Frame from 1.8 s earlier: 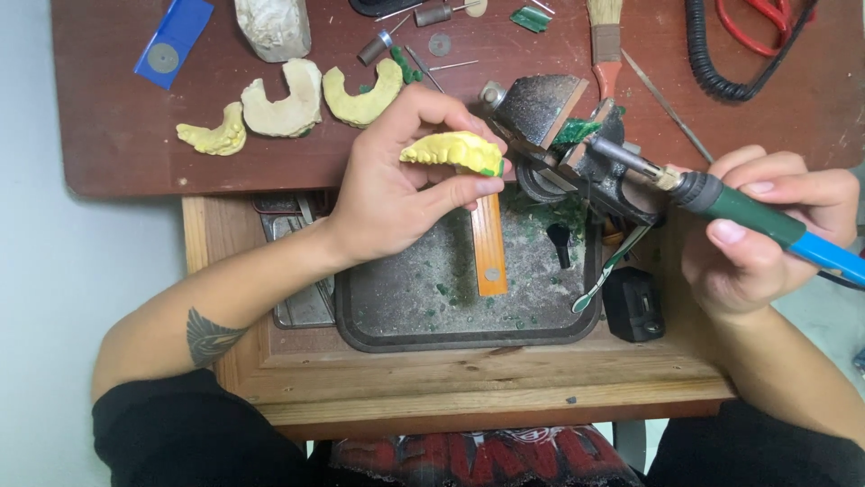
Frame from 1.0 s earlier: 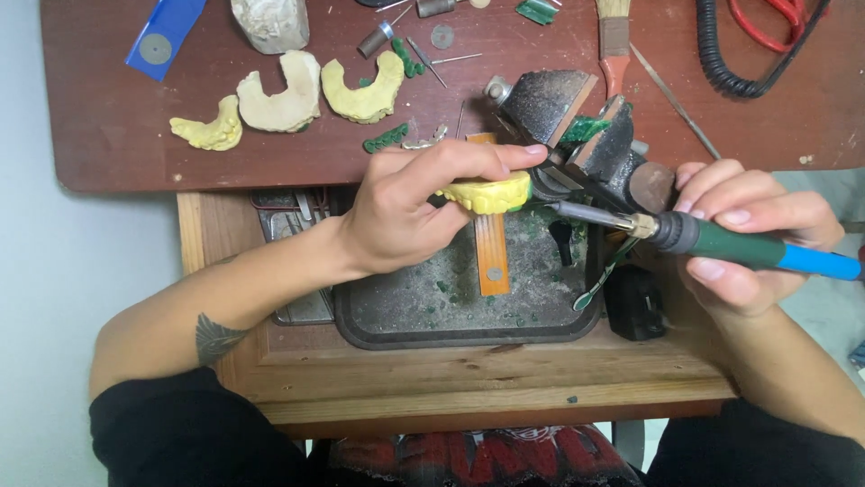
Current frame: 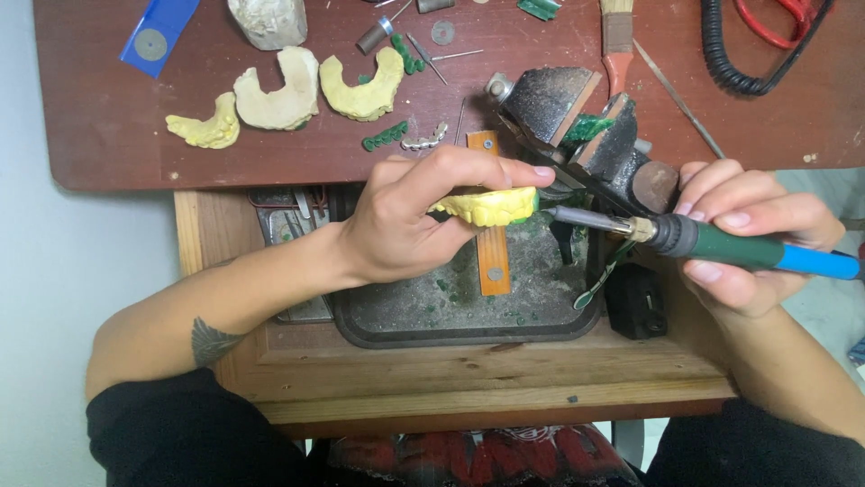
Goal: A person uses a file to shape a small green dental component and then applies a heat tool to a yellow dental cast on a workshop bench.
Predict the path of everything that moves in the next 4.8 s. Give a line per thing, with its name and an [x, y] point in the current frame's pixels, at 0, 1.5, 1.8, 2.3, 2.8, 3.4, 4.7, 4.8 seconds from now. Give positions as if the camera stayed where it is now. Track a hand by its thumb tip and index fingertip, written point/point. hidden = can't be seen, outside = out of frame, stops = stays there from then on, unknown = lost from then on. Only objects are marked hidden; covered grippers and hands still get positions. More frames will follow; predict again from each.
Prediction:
left hand: [510, 204]/[506, 186] [499, 204]/[511, 191] [498, 202]/[510, 193] [502, 204]/[511, 191] [499, 205]/[512, 192] [505, 211]/[510, 193] [484, 203]/[510, 203] [480, 205]/[509, 205]

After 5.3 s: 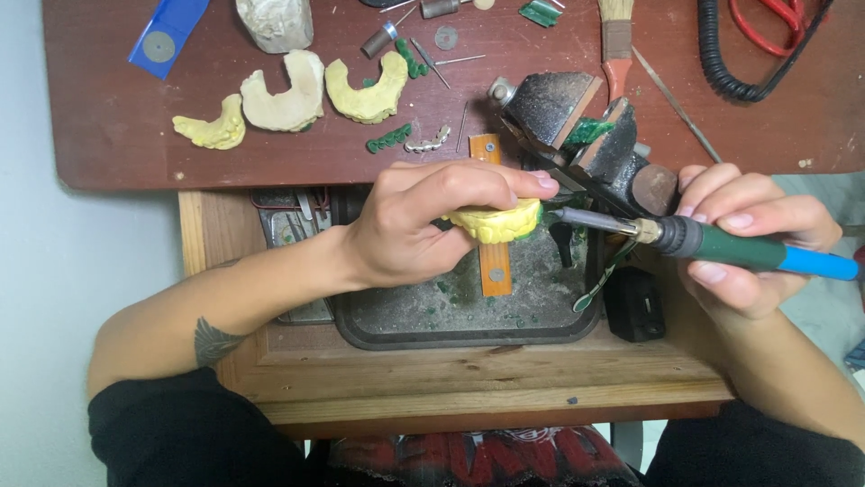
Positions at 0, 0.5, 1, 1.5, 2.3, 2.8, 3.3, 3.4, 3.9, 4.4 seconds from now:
yellow dental cast with green wax: [499, 222] [499, 223] [500, 222] [497, 226] [514, 202] [494, 192] [498, 201] [514, 208] [529, 187] [528, 184]
green and blue soldering iron: [715, 243] [716, 242] [716, 242] [727, 244] [724, 241] [755, 208] [748, 210] [749, 210] [748, 214] [708, 236]
left hand: [486, 208]/[512, 204] [489, 209]/[512, 206] [487, 209]/[512, 206] [519, 223]/[511, 198] [507, 210]/[534, 169] [525, 256]/[501, 168] [515, 260]/[502, 168] [519, 264]/[527, 178] [531, 261]/[526, 146] [532, 261]/[525, 145]
right hand: [700, 264]/[732, 230] [700, 266]/[735, 228] [698, 265]/[734, 228] [712, 268]/[744, 227] [710, 265]/[741, 227] [750, 230]/[787, 203] [737, 227]/[782, 202] [738, 229]/[784, 201] [738, 231]/[781, 206] [692, 259]/[726, 222]

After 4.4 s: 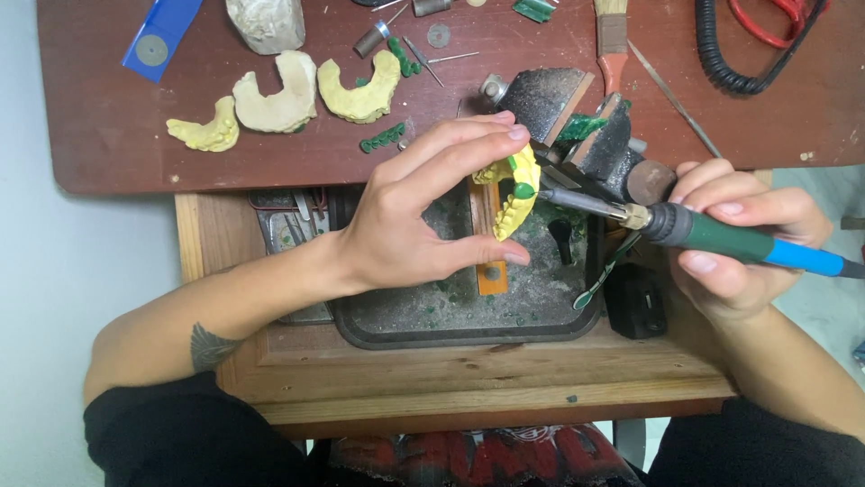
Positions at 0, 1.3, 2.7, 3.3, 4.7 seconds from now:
green and blue soldering iron: [705, 233] [745, 203] [701, 241] stops
right hand: [689, 256]/[723, 218] [732, 218]/[778, 195] [684, 261]/[722, 228] stops

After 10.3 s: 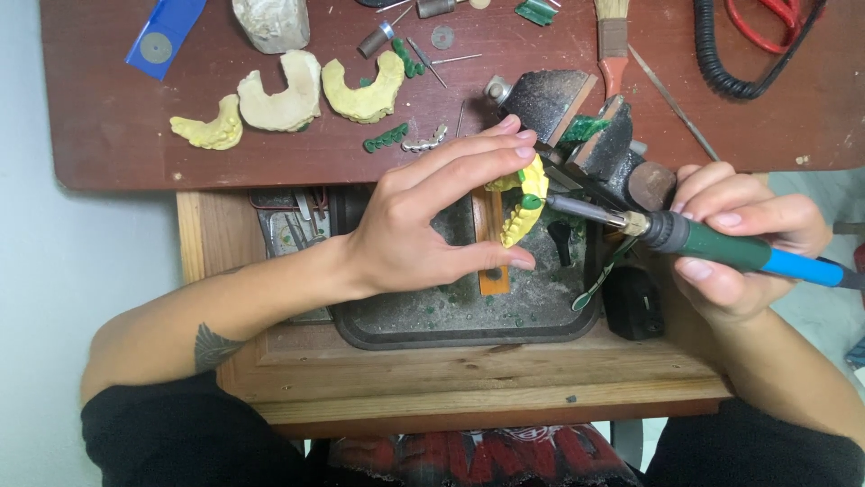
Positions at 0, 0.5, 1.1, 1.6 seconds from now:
yellow dental cast with green wax: [531, 191] [530, 191] [518, 201] [510, 205]
green and blue soldering iron: [701, 241] [707, 240] [749, 222] [743, 224]
left hand: [534, 266]/[527, 158] [533, 266]/[528, 158] [535, 264]/[518, 154] [534, 260]/[515, 171]
right hand: [687, 263]/[724, 228] [692, 262]/[730, 230] [745, 250]/[761, 203] [738, 252]/[757, 208]

